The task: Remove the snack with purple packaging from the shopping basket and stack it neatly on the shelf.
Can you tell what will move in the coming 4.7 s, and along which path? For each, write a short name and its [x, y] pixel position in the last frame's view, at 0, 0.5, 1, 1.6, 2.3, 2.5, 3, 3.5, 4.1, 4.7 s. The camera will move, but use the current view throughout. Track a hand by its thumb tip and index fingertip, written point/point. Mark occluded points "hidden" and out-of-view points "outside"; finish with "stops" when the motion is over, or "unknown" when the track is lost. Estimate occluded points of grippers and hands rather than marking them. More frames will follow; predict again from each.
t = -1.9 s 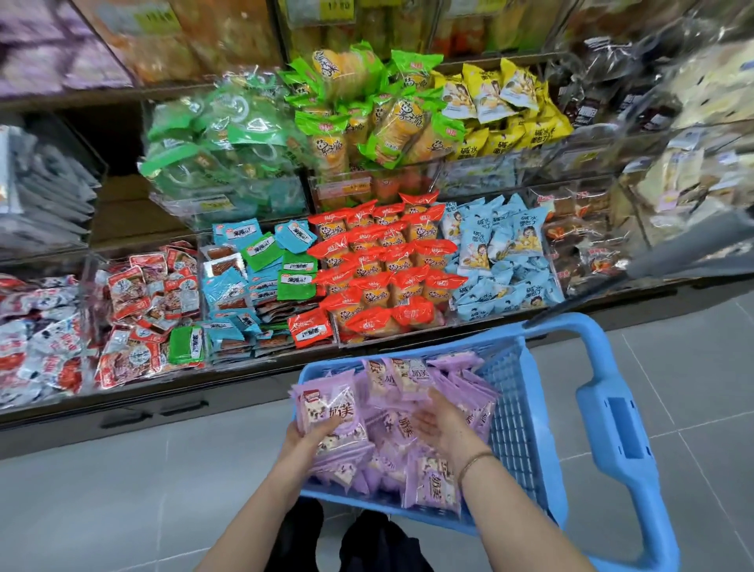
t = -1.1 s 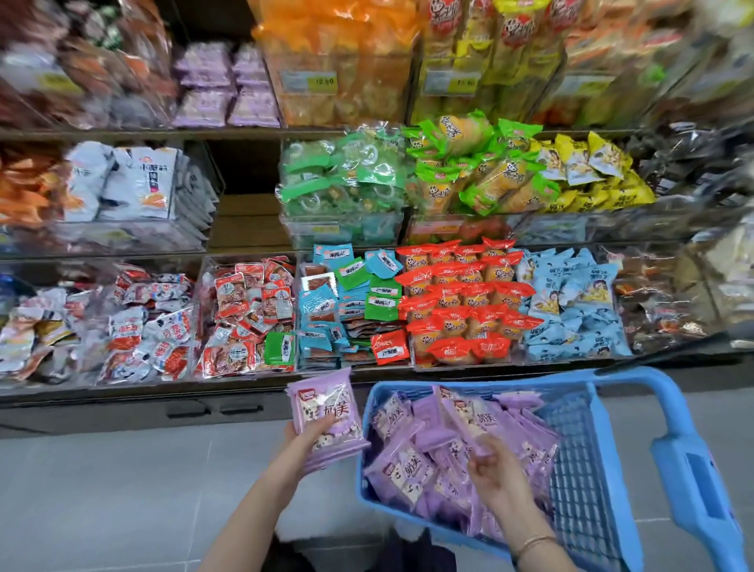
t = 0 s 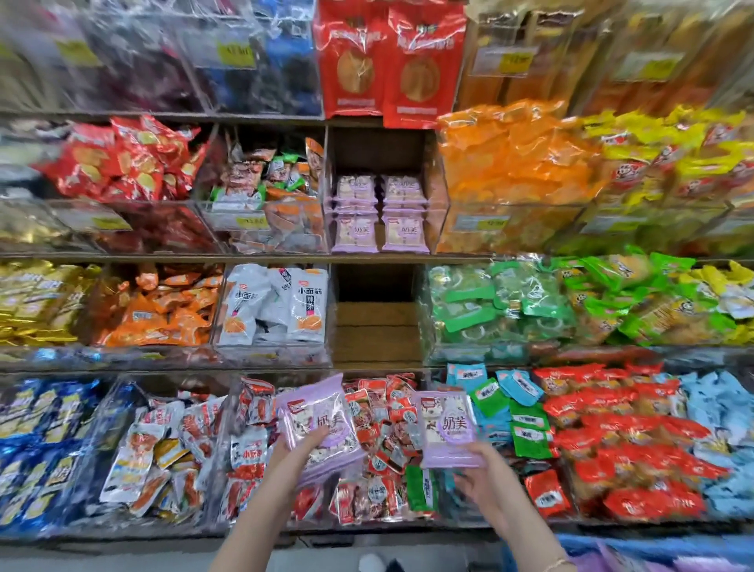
stack of purple snack packets: [319, 428] [303, 275] [293, 171] [311, 181] [298, 172] [317, 188] [318, 192] [317, 189] [316, 196] [317, 197]
purple snack packet: [448, 427] [386, 245] [356, 171] [351, 170] [351, 170] [351, 170] [351, 170] [351, 170] hidden hidden
purple snack packet: hidden hidden hidden hidden [321, 150] [375, 156] [394, 171] [387, 150] stops
purple snack packet: hidden hidden hidden hidden hidden hidden hidden hidden [374, 170] [350, 164]
left hand: [324, 426]/[302, 415] [302, 257]/[292, 260] [281, 136]/[276, 147] [296, 147]/[284, 152] [298, 128]/[284, 160] [301, 145]/[281, 164] [302, 148]/[276, 163] [302, 145]/[289, 166] [292, 164]/[287, 169] [295, 163]/[282, 163]
right hand: [461, 444]/[452, 441] [401, 265]/[402, 259] [375, 186]/[374, 181] [368, 178]/[375, 189] [341, 173]/[337, 176] [387, 178]/[382, 180] [401, 176]/[406, 189] [311, 170]/[319, 179] [380, 175]/[385, 181] [347, 166]/[354, 163]

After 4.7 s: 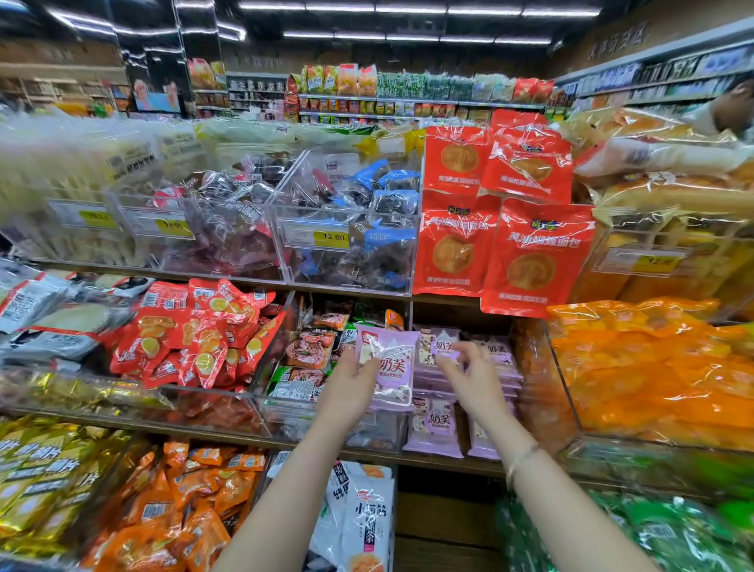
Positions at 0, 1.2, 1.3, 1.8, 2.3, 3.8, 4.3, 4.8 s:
stack of purple snack packets: [386, 367] [492, 346] [492, 346] [492, 346] [492, 346] hidden hidden hidden
left hand: [377, 353]/[358, 342] [412, 398]/[399, 410] [412, 398]/[400, 411] [411, 400]/[397, 412] [410, 400]/[396, 413] outside outside outside
right hand: [435, 354]/[442, 346] [491, 393]/[504, 377] [466, 399]/[452, 392] [430, 373]/[423, 383] [433, 388]/[414, 383] unknown

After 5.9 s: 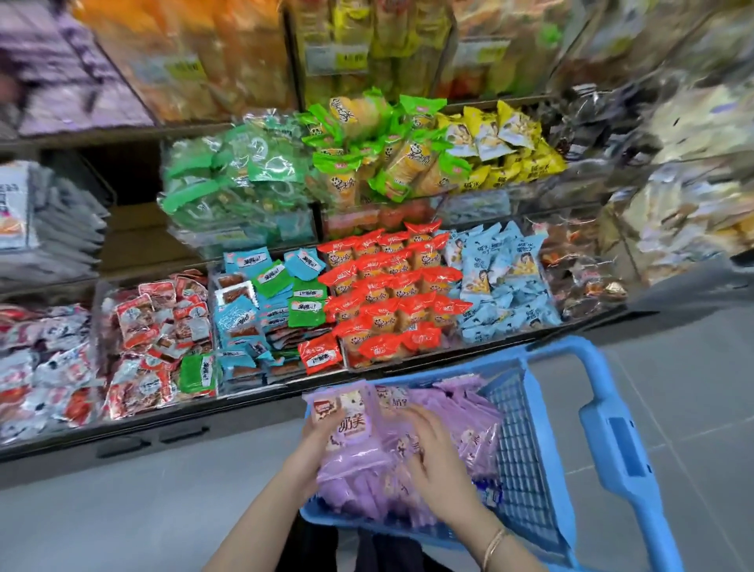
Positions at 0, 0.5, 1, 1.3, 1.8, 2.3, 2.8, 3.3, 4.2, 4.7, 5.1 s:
stack of purple snack packets: [349, 427] [299, 477] [301, 462] [319, 437] [305, 443] [246, 483] [247, 466] [181, 470] outside outside outside
purple snack packet: hidden [417, 452] [446, 434] [391, 415] [297, 430] [237, 468] [238, 454] [166, 460] outside outside outside
purple snack packet: hidden [394, 409] [394, 409] [393, 407] [392, 404] [394, 405] [401, 418] [361, 400] [123, 310] [57, 142] outside
left hand: [350, 413]/[344, 411] [272, 449]/[304, 457] [262, 432]/[312, 441] [290, 402]/[332, 419] [313, 438]/[301, 432] [255, 480]/[247, 470] [256, 462]/[246, 454] [191, 471]/[196, 448] outside outside outside
right hand: [412, 449]/[396, 410] [418, 447]/[452, 449] [457, 439]/[465, 441] [410, 403]/[413, 414] [385, 410]/[376, 411] [392, 414]/[409, 428] [410, 427]/[407, 425] [355, 426]/[355, 413] [123, 322]/[114, 313] [60, 153]/[76, 151] [12, 13]/[24, 12]

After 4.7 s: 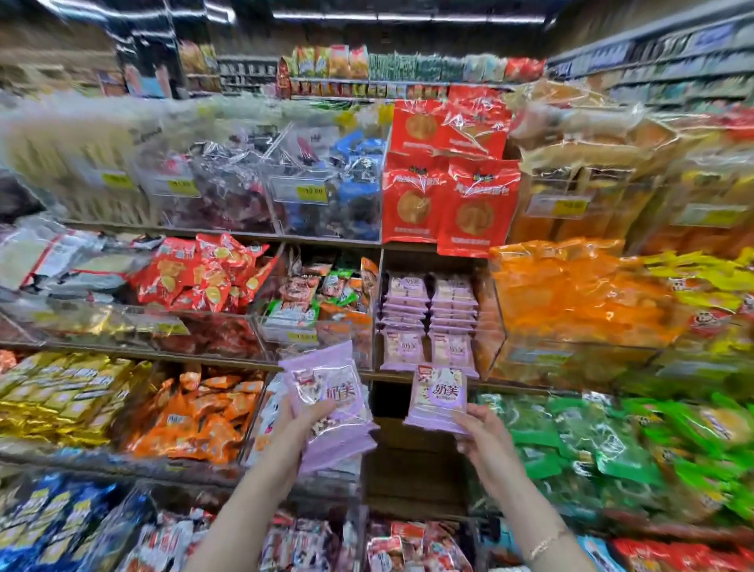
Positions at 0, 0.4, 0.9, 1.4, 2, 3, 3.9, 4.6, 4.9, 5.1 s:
stack of purple snack packets: [329, 405] [327, 308] [321, 303] [331, 305] [330, 320] [336, 320] [334, 328] [396, 320] [452, 343] [453, 344]
purple snack packet: [325, 389] [322, 295] [318, 291] [332, 289] [451, 287] stops
purple snack packet: [437, 397] [421, 291] [408, 278] stops
left hand: [329, 402]/[302, 373] [328, 293]/[310, 280] [323, 284]/[322, 286] [328, 272]/[315, 287] [331, 287]/[295, 298] [328, 282]/[298, 299] [312, 293]/[297, 299] [374, 287]/[371, 303] [370, 313]/[357, 330] [368, 315]/[356, 330]
right hand: [450, 414]/[452, 409] [435, 302]/[436, 299] [422, 279]/[425, 282] [340, 294]/[342, 298] [450, 288]/[451, 291] [348, 309]/[352, 315] [413, 338]/[418, 350] [406, 334]/[399, 331] [457, 350]/[453, 351] [459, 360]/[460, 356]

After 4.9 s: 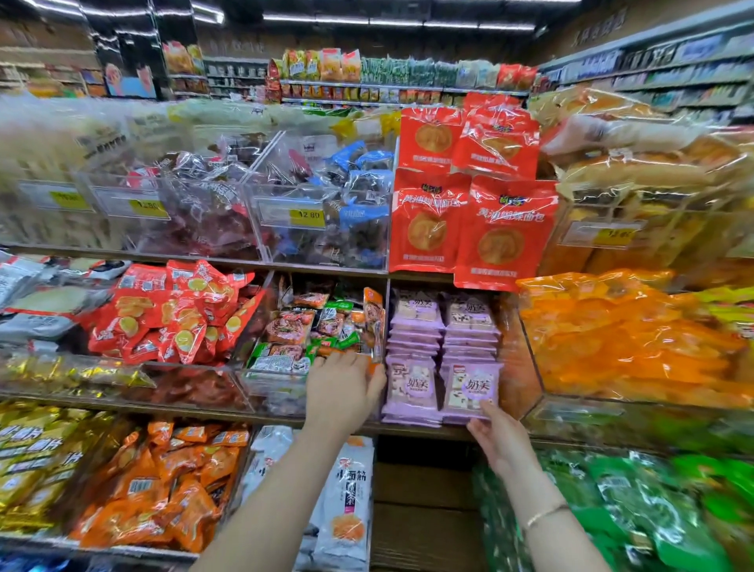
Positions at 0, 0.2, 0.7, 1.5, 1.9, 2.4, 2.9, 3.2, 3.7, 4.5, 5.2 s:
left hand: [378, 365]/[361, 382] [375, 368]/[360, 383] [371, 385]/[368, 380] outside outside outside outside outside outside outside unknown
right hand: [478, 402]/[473, 401] [480, 412]/[483, 409] [489, 479]/[483, 470] outside unknown

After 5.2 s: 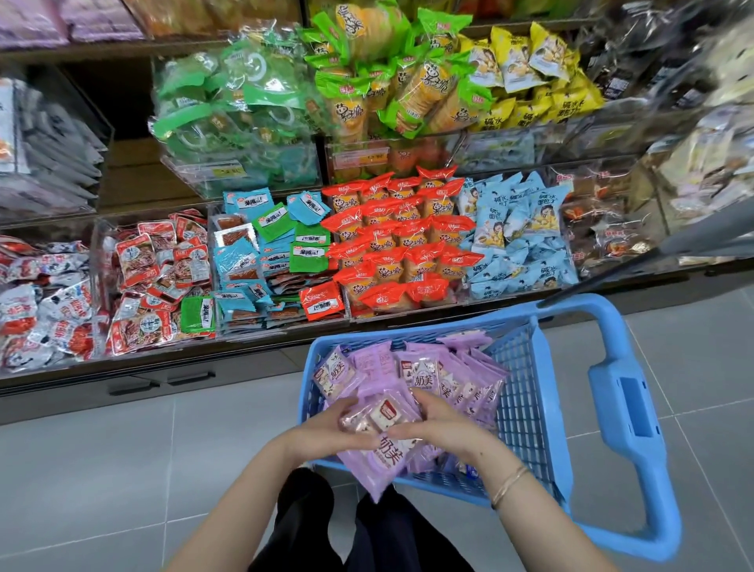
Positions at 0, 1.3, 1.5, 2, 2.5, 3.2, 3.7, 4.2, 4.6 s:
stack of purple snack packets: [379, 439] [372, 403] [354, 410] [286, 435] [252, 415] outside outside outside outside
purple snack packet: hidden [374, 355] [374, 355] [375, 377] [398, 368] [61, 371] [61, 291] [83, 118] outside
left hand: [387, 441]/[366, 402] [339, 375]/[351, 393] [371, 396]/[358, 395] [291, 426]/[294, 431] [264, 408]/[272, 414] [2, 386]/[65, 368] outside/[29, 292] outside outside
right hand: [382, 435]/[391, 393] [394, 400]/[392, 396] [367, 402]/[365, 391] [383, 377]/[390, 387] [397, 371]/[404, 368] [56, 391]/[27, 380] [3, 300]/[63, 285] [72, 115]/[61, 110] outside

